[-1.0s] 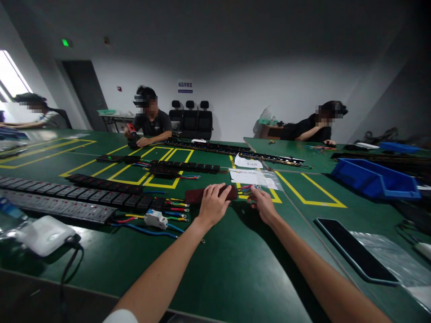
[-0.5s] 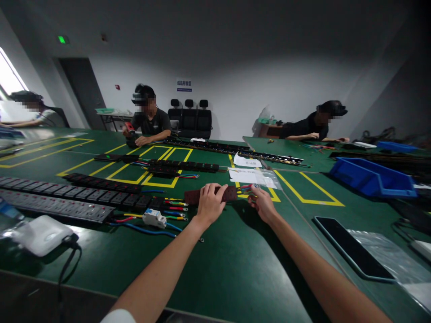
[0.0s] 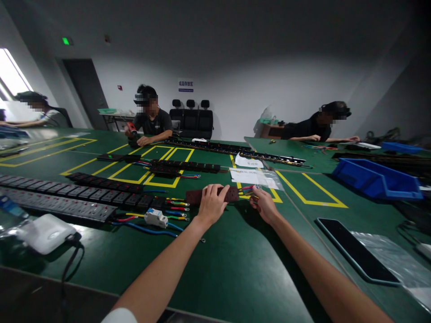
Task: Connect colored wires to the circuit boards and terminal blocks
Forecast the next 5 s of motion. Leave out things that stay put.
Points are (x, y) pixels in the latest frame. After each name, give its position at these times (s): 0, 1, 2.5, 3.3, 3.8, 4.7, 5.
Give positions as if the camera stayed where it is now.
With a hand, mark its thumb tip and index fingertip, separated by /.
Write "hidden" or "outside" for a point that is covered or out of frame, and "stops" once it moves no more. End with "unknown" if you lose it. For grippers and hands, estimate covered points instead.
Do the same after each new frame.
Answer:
left hand: (226, 202)/(229, 186) (229, 203)/(233, 191) (229, 199)/(235, 198) (228, 199)/(231, 193) stops

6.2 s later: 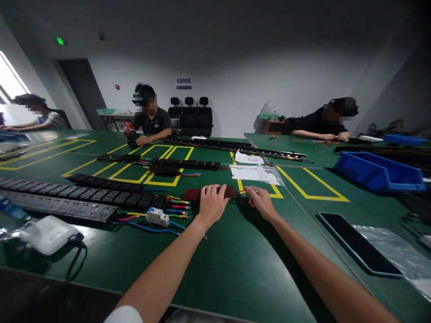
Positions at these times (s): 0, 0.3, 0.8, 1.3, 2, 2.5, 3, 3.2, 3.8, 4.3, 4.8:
right hand: (245, 188)/(244, 192) (248, 184)/(245, 190) (247, 186)/(243, 190) (249, 184)/(244, 190) (249, 186)/(244, 191) (248, 186)/(244, 193) (249, 186)/(243, 192) (249, 186)/(243, 193) (249, 186)/(244, 193) (260, 178)/(252, 187) (254, 179)/(250, 185)

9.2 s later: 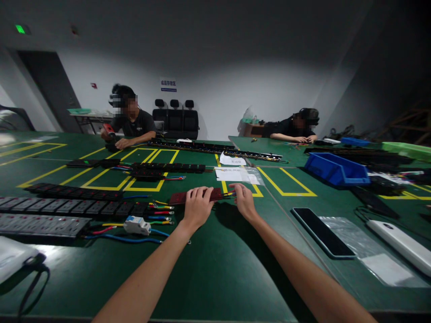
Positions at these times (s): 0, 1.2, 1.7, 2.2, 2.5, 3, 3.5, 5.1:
right hand: (236, 184)/(229, 187) (241, 181)/(230, 188) (239, 186)/(230, 185) (238, 183)/(229, 188) (238, 184)/(229, 185) (239, 180)/(229, 188) (238, 186)/(228, 185) (236, 184)/(241, 196)

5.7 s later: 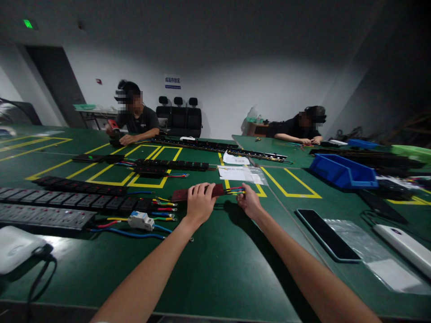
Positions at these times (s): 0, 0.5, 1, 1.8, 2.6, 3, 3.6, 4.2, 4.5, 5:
dark red socket module with colored wires: (198, 193) (199, 193) (198, 194) (197, 193) (199, 194) (198, 197) (199, 197) (202, 198) (207, 197) (170, 168)
left hand: (216, 195)/(215, 185) (216, 196)/(215, 186) (216, 196)/(215, 186) (214, 196)/(214, 186) (216, 198)/(216, 187) (218, 202)/(217, 192) (223, 204)/(217, 193) (222, 208)/(222, 196) (224, 205)/(225, 193) (176, 181)/(185, 174)
right hand: (241, 180)/(243, 192) (242, 180)/(243, 191) (240, 182)/(242, 193) (240, 182)/(243, 197) (245, 182)/(245, 195) (259, 180)/(254, 190) (233, 186)/(236, 199) (259, 183)/(254, 191) unknown

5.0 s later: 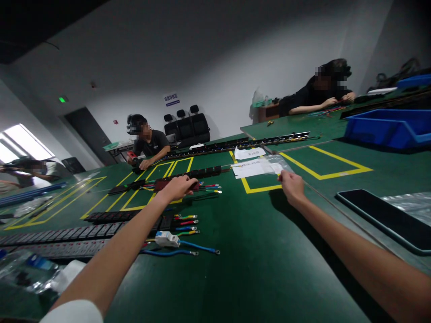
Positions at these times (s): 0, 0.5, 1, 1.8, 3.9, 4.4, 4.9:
dark red socket module with colored wires: (176, 186) (141, 202) stops
short black socket module with colored wires: (168, 188) (168, 188) (169, 187) (199, 184) (208, 199) stops
left hand: (192, 193)/(198, 184) (154, 205)/(159, 196) (172, 192)/(176, 179) (206, 191)/(208, 180) unknown
right hand: (282, 172)/(278, 181) (279, 174)/(275, 183) (273, 174)/(271, 185) (264, 175)/(264, 189) (266, 167)/(263, 182) stops

